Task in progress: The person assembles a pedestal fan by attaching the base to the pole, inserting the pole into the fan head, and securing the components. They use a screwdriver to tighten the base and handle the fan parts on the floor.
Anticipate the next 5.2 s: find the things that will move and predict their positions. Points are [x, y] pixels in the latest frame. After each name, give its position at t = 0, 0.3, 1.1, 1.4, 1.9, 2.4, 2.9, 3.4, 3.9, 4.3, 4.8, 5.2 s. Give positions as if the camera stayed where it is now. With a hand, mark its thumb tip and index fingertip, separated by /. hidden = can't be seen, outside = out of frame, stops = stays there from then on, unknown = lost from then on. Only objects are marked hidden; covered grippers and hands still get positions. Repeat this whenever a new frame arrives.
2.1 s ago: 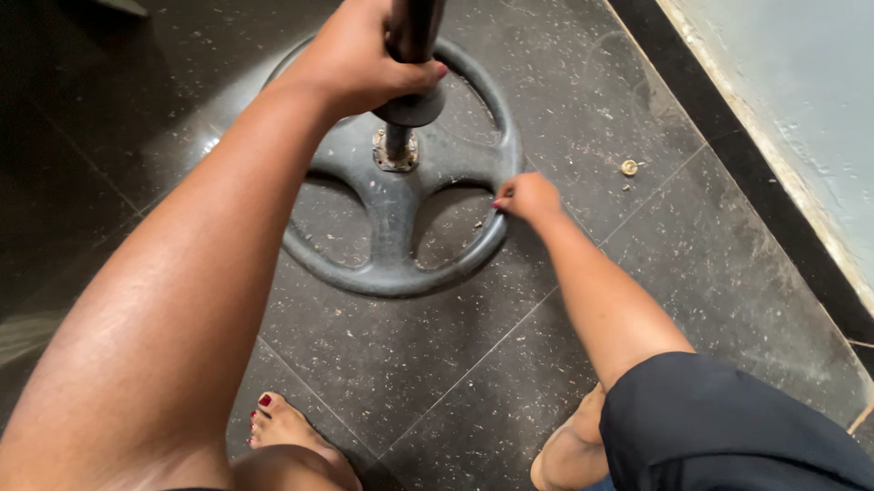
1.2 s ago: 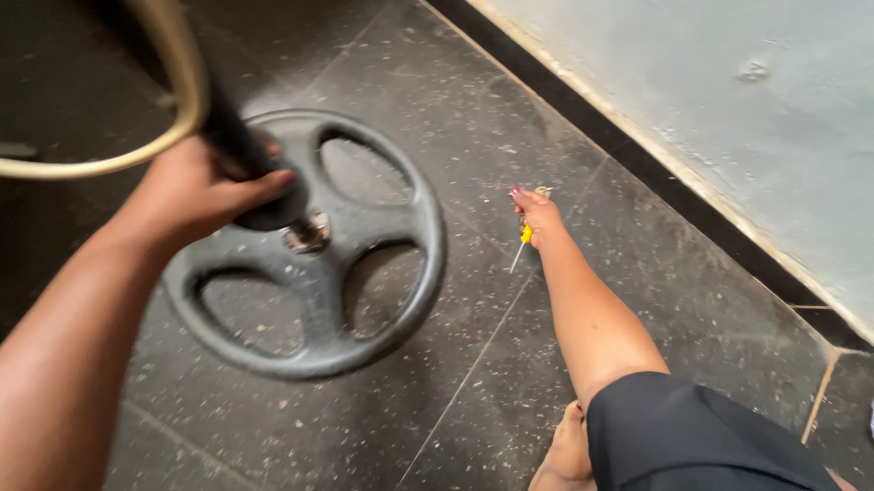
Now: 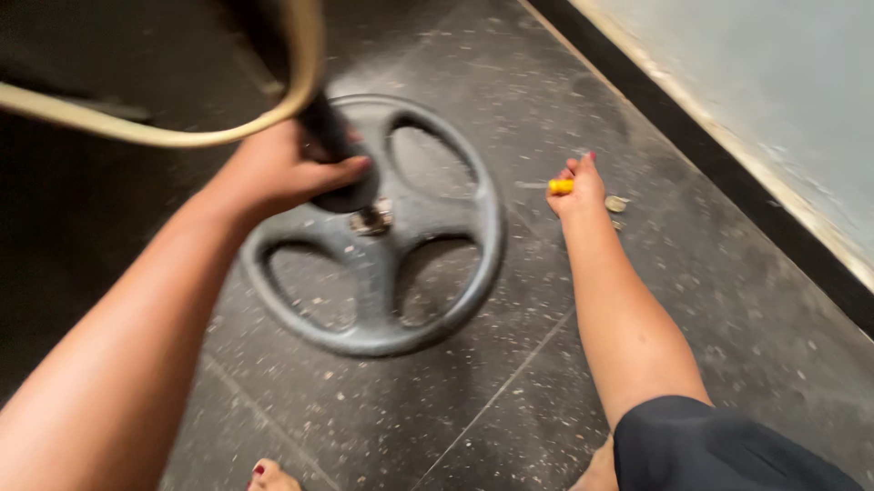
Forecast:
black fan pole: [303, 102] [335, 86] [339, 27] [297, 26] [292, 3] [308, 2] [316, 13] [309, 18] [308, 5] [300, 6] [281, 2] outside
round grey fan base: [371, 228] [371, 228] [371, 228] [371, 228] [371, 228] [371, 228] [371, 228] [369, 235] [378, 232] [385, 230] [356, 242] [356, 242]
grey plastic pole collar: [345, 188] [168, 258] outside [164, 277] [225, 242] [242, 233] [297, 216] [299, 256] [299, 256] [299, 256] [315, 255] [237, 282]
yellow-handled screwdriver: [556, 185] [467, 218] [408, 232] [373, 240] [418, 208] [414, 232] [413, 268] [408, 389] [456, 356] hidden hidden hidden
left hand: [360, 169]/[343, 140] [371, 170]/[352, 140] [367, 178]/[361, 111] [363, 104]/[346, 35] [354, 59]/[299, 8] [356, 46]/outside [352, 42]/outside [343, 41]/[307, 8] [348, 48]/[317, 6] [343, 47]/[314, 15] [334, 35]/[300, 2] [326, 28]/outside
right hand: [592, 157]/[573, 166] [458, 179]/[463, 192] [341, 185]/[352, 170] [332, 182]/[341, 163] [346, 182]/[346, 167] [344, 191]/[356, 164] [364, 217]/[395, 190] [353, 325]/[401, 305] [398, 313]/[432, 279] [461, 277]/[469, 231] [379, 230]/[393, 189] [368, 211]/[377, 173]

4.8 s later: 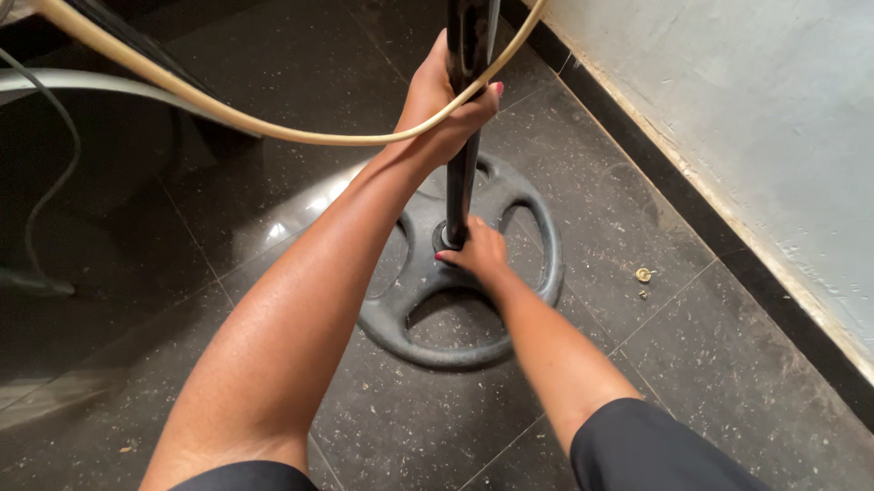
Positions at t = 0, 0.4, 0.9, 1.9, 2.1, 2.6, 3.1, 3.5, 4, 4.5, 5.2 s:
black fan pole: [470, 57] [465, 50] [479, 39] [518, 55] [527, 62] [521, 71] [523, 70] [527, 63] [530, 51] [530, 53] [538, 53]
grey plastic pole collar: [451, 241] [440, 234] [444, 196] [492, 144] [493, 139] [487, 150] [482, 153] [475, 153] [455, 154] [463, 152] [467, 154]
yellow-handled screwdriver: hidden hidden [511, 213] [551, 201] [515, 256] [505, 286] [495, 273] [465, 247] hidden hidden hidden
left hand: [500, 86]/[483, 60] [496, 80]/[479, 41] [503, 91]/[490, 38] [529, 98]/[524, 66] [536, 94]/[531, 64] [530, 101]/[527, 63] [535, 100]/[528, 61] [537, 101]/[529, 67] [534, 101]/[528, 59] [538, 96]/[537, 45] [543, 98]/[543, 44]
right hand: [440, 254]/[458, 221] [445, 232]/[458, 202] [453, 191]/[462, 163] [560, 138]/[554, 143] [522, 226]/[524, 233] [543, 264]/[535, 275] [515, 250]/[508, 261] [455, 255]/[457, 253] [429, 208]/[422, 208] [416, 211]/[412, 205] [418, 212]/[416, 206]

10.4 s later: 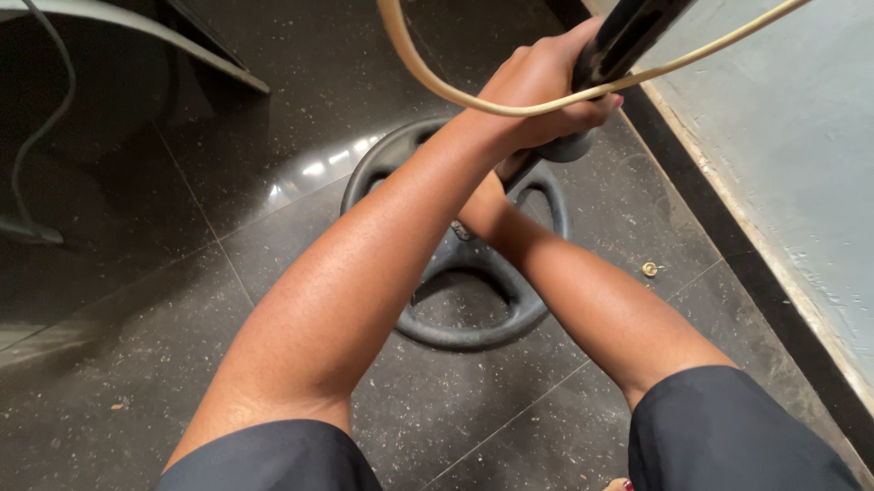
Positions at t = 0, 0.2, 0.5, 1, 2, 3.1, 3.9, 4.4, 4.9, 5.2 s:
black fan pole: [610, 55] [597, 57] [595, 54] [621, 36] [621, 26] [619, 28] [622, 45] stops
grey plastic pole collar: [567, 147] [553, 147] [552, 142] [548, 149] [557, 145] [558, 145] [563, 153] stops
yellow-handled screwdriver: hidden [491, 168] [494, 250] [548, 180] [477, 180] hidden [475, 194] stops
left hand: [614, 109]/[620, 43] [611, 122]/[607, 55] [610, 113]/[604, 54] [611, 120]/[619, 40] [615, 114]/[625, 42] [620, 130]/[609, 59] [630, 127]/[631, 45] [633, 128]/[628, 54] [632, 128]/[622, 62] [633, 133]/[623, 63]
right hand: [430, 177]/[431, 171] [444, 204]/[439, 187] [495, 255]/[497, 247] [550, 181]/[548, 179] [482, 182]/[473, 174] [516, 165]/[509, 154] [483, 180]/[479, 179] [479, 188]/[477, 182] [481, 188]/[473, 183] [479, 175]/[475, 171]

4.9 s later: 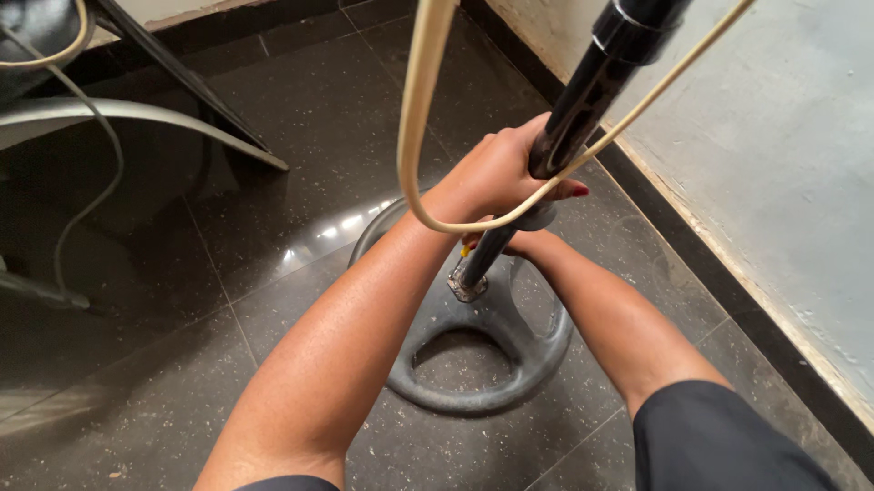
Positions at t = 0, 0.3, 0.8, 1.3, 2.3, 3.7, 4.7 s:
black fan pole: [568, 128] [566, 132] [569, 134] [574, 137] [580, 131] [522, 88] [550, 129]
grey plastic pole collar: [534, 217] [532, 221] [534, 223] [538, 227] [526, 220] [491, 213] [510, 224]
left hand: [585, 197]/[572, 142] [585, 202]/[572, 143] [586, 202]/[578, 137] [586, 204]/[584, 138] [582, 196]/[575, 130] [539, 179]/[517, 145] [542, 208]/[525, 153]
right hand: [471, 246]/[464, 242] [468, 235]/[464, 232] [478, 207]/[480, 222] [462, 215]/[455, 183] [431, 268]/[427, 261] [429, 265]/[438, 257] [429, 242]/[420, 221]

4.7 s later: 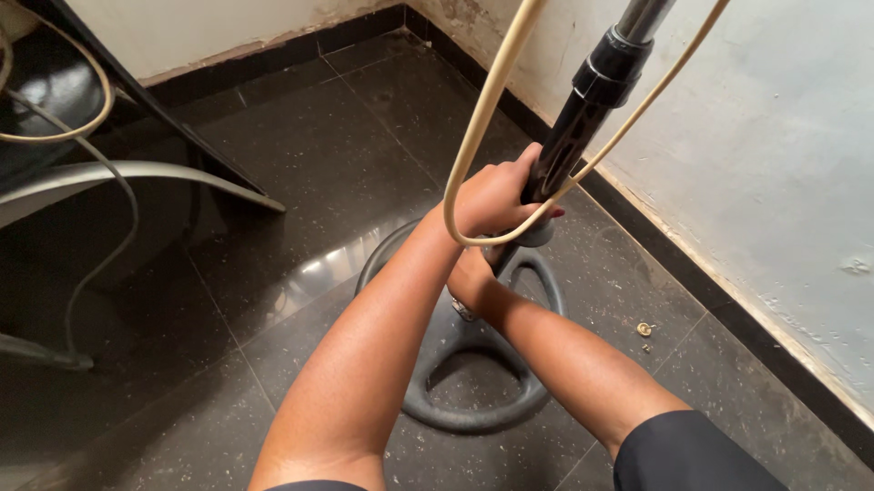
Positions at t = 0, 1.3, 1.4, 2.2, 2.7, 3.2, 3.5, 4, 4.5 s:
black fan pole: [563, 147] [560, 158] [562, 158] [566, 153] [566, 156] [575, 162] [573, 162] stops
left hand: [562, 217]/[540, 170] [566, 224]/[552, 173] [567, 221]/[552, 173] [569, 215]/[556, 169] [570, 215]/[551, 169] [572, 217]/[564, 162] stops
right hand: [444, 261]/[434, 241] [449, 268]/[437, 244] [446, 265]/[431, 239] [457, 280]/[452, 269] [471, 297]/[475, 291] [437, 257]/[434, 251] [433, 264]/[427, 262] [433, 256]/[433, 253] [454, 292]/[450, 283]

